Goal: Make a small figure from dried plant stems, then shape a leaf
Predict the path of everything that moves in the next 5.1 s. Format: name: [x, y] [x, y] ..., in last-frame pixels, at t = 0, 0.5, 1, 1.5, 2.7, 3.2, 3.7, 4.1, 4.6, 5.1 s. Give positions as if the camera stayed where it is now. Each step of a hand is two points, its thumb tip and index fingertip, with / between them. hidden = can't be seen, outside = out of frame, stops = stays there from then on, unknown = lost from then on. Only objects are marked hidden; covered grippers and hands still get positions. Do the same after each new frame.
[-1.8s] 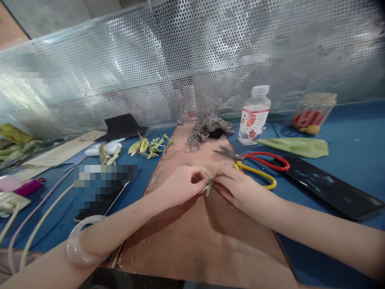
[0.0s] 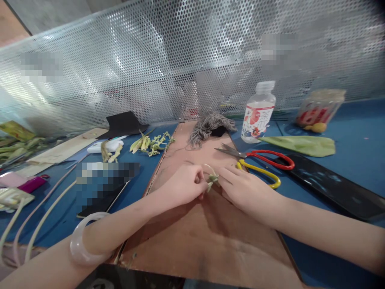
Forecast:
small green plant-stem figure: [212, 179] [212, 180] [213, 179] [214, 180] [211, 184] [213, 185] [214, 187] [214, 186] [212, 186] [210, 186]
left hand: [205, 186]/[204, 189] [206, 182]/[204, 188] [211, 181]/[206, 189] [212, 176]/[212, 178] stops
right hand: [222, 182]/[220, 187] [222, 183]/[221, 188] [223, 180]/[220, 187] [222, 177]/[219, 180] [221, 179]/[214, 165] [220, 178]/[210, 166] [216, 179]/[213, 168] [219, 177]/[215, 176] [218, 179]/[219, 184] [219, 184]/[216, 188]

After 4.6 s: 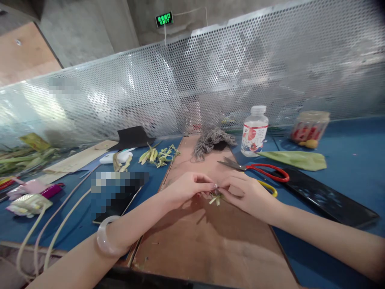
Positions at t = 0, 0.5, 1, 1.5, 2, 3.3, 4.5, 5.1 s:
left hand: [219, 187]/[216, 190] [219, 187]/[216, 189] [219, 190]/[217, 189] [217, 190]/[216, 190] [216, 192]/[216, 191] [215, 195]/[215, 192] [213, 190]/[215, 190] [214, 189]/[215, 189]

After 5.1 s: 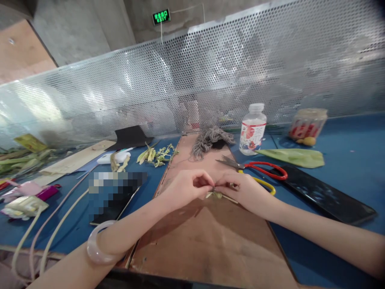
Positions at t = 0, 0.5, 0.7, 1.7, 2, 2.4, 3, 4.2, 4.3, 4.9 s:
left hand: [213, 188]/[213, 188] [212, 187]/[214, 186] [213, 188]/[215, 186] [212, 186]/[214, 184] [211, 185]/[213, 184] [210, 189]/[211, 188] [206, 191]/[209, 191] [213, 191]/[211, 196] [212, 191]/[211, 195] [207, 195]/[208, 199]
right hand: [215, 188]/[215, 193] [219, 189]/[220, 194] [220, 189]/[221, 194] [222, 188]/[222, 194] [224, 188]/[224, 193] [227, 191]/[227, 195] [231, 194]/[228, 198] [220, 192]/[220, 193] [221, 191]/[222, 194] [222, 191]/[220, 191]

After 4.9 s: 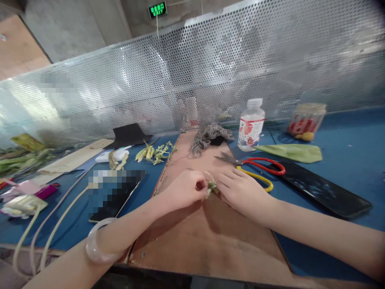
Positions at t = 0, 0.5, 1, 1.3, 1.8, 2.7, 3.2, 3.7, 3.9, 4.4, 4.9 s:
small green plant-stem figure: [212, 186] [211, 185] [211, 189] [211, 189] [212, 191] [212, 193] [213, 192] [217, 193] [217, 193] [218, 194] [221, 191]
left hand: [205, 191]/[205, 195] [206, 189]/[204, 194] [214, 187]/[216, 186] [213, 188]/[213, 189] [211, 189]/[213, 190] [213, 192]/[215, 191] [214, 190]/[214, 191] [215, 193]/[217, 194] [216, 193]/[217, 194] [224, 190]/[223, 190] [223, 189]/[224, 193]

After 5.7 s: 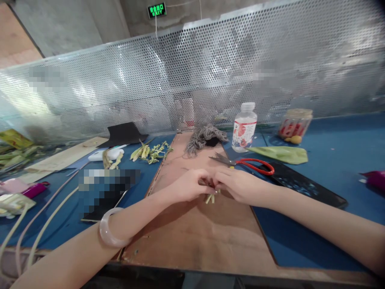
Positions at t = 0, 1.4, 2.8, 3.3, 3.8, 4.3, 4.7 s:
small green plant-stem figure: [213, 193] [218, 187] stops
scissors with red and yellow handles: [239, 165] [239, 165] [239, 165] [238, 169] [251, 184] [272, 208] [250, 202]
left hand: [217, 193]/[217, 190] [217, 186]/[215, 189] stops
right hand: [220, 186]/[218, 191] [221, 173]/[220, 178] [226, 173]/[230, 167] [236, 168]/[245, 169] unknown

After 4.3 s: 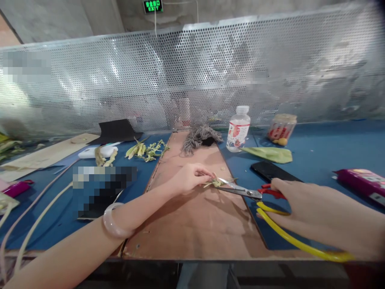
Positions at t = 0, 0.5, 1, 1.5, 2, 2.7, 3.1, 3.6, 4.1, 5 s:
scissors with red and yellow handles: [266, 199] [250, 195] [242, 193] [238, 193] [237, 192] stops
right hand: [264, 206]/[278, 203] [249, 201]/[268, 198] [239, 200]/[258, 197] [236, 198]/[252, 196] [235, 199]/[250, 196] [236, 198]/[250, 196] [235, 198]/[248, 195] [234, 198]/[246, 193] [234, 198]/[245, 193] [234, 197]/[243, 192]

